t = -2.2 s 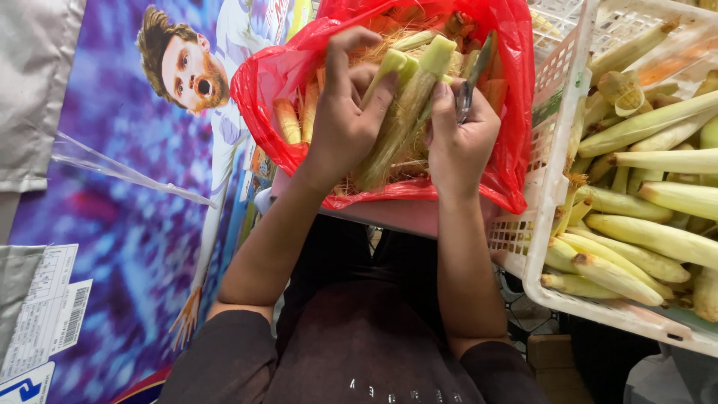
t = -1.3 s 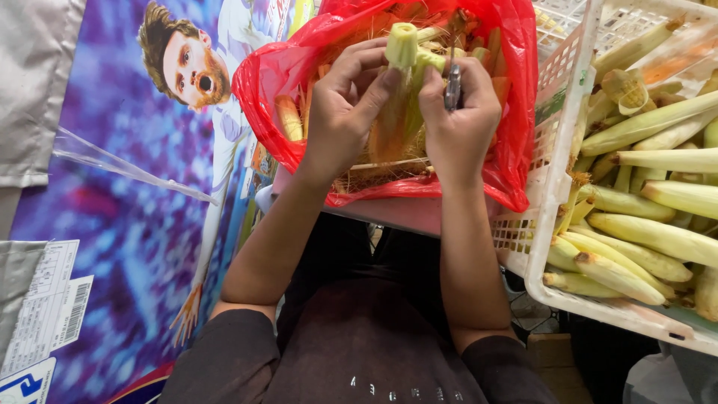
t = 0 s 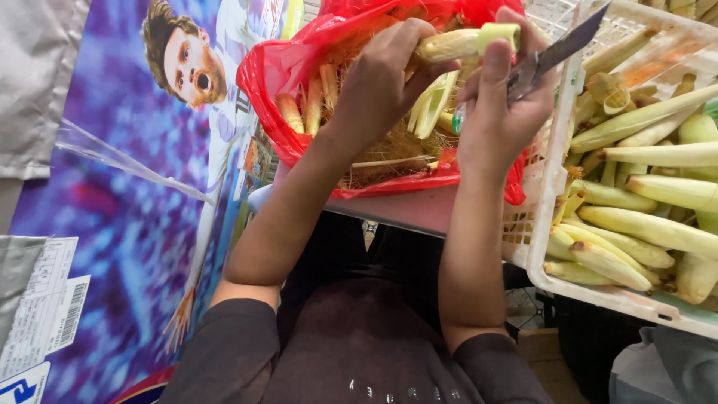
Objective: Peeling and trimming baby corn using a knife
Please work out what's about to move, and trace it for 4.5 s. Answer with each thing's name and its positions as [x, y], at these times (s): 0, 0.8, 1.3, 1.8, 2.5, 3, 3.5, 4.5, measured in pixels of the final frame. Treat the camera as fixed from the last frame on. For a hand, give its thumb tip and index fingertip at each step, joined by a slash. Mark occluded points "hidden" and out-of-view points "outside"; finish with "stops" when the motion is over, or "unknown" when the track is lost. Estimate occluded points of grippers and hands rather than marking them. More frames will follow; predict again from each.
baby corn cob: [451, 46] [447, 38] [448, 41] [440, 51] [431, 62] [469, 61] [455, 60] [459, 57]
utility knife with green and clear handle: [530, 72] [497, 113] [518, 108] [508, 110] [519, 119] [544, 131] [525, 122] [534, 114]
left hand: [455, 68]/[432, 48] [406, 29]/[411, 2] [420, 81]/[430, 70] [425, 107]/[429, 97] [357, 91]/[361, 105] [374, 118]/[367, 41] [436, 21]/[439, 47] [446, 64]/[434, 69]
right hand: [501, 51]/[504, 26] [476, 86]/[485, 65] [489, 84]/[492, 66] [472, 88]/[474, 75] [485, 93]/[478, 89] [514, 101]/[512, 95] [495, 95]/[486, 93] [510, 86]/[494, 86]

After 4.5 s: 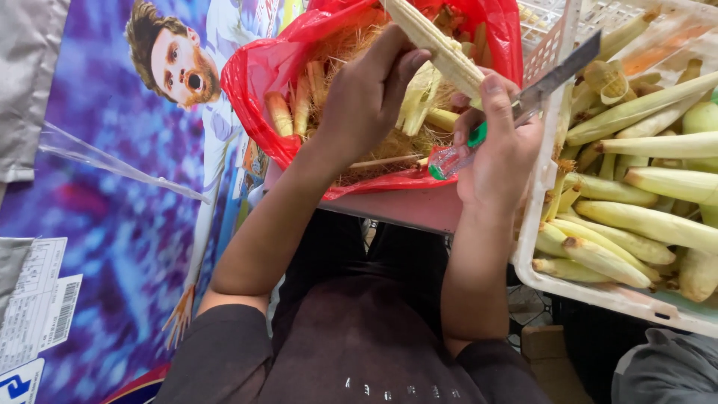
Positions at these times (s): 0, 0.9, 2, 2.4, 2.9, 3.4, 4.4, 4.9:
baby corn cob: [440, 49] [431, 44] [410, 53] [427, 47] [428, 86] [419, 84] [431, 70] [431, 70]
utility knife with green and clear handle: [518, 107] [495, 94] [506, 96] [520, 97] [518, 139] [504, 142] [495, 145] [487, 134]
left hand: [423, 58]/[414, 62] [447, 80]/[439, 76] [422, 84]/[417, 93] [388, 65]/[350, 6] [341, 29]/[358, 45] [358, 45]/[368, 46] [377, 38]/[388, 20] [419, 81]/[420, 77]
right hand: [492, 78]/[478, 78] [478, 66]/[454, 85] [495, 72]/[459, 63] [503, 75]/[478, 64] [493, 118]/[482, 107] [483, 117]/[472, 105] [478, 120]/[463, 109] [472, 112]/[448, 110]

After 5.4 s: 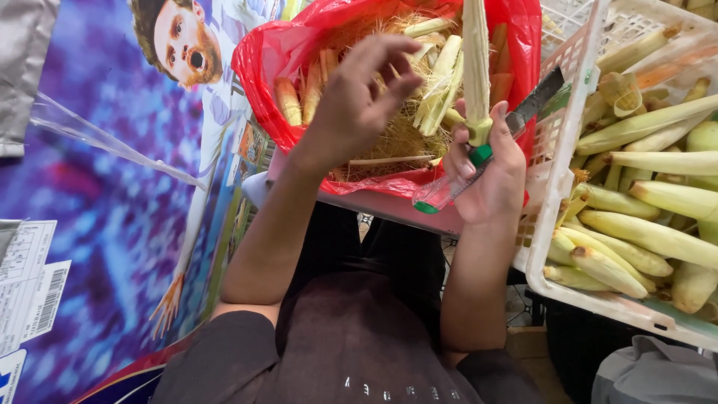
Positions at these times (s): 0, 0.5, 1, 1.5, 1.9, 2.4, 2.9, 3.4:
baby corn cob: [477, 67] [453, 72] [450, 61] [439, 99] [438, 117] [471, 99] [459, 109] [466, 109]
utility knife with green and clear handle: [501, 132] [501, 133] [506, 138] [515, 163] [512, 149] [507, 127] [505, 126] [513, 125]
left hand: [419, 86]/[421, 64] [418, 94]/[425, 86] [451, 103]/[441, 67] [370, 32]/[382, 30] [417, 122]/[419, 110] [449, 116]/[454, 89] [447, 101]/[444, 63] [408, 92]/[412, 63]
right hand: [502, 112]/[460, 104] [496, 114]/[461, 96] [473, 124]/[478, 102] [466, 136]/[484, 127] [472, 130]/[485, 111] [481, 107]/[478, 84] [477, 110]/[474, 83] [486, 104]/[487, 81]

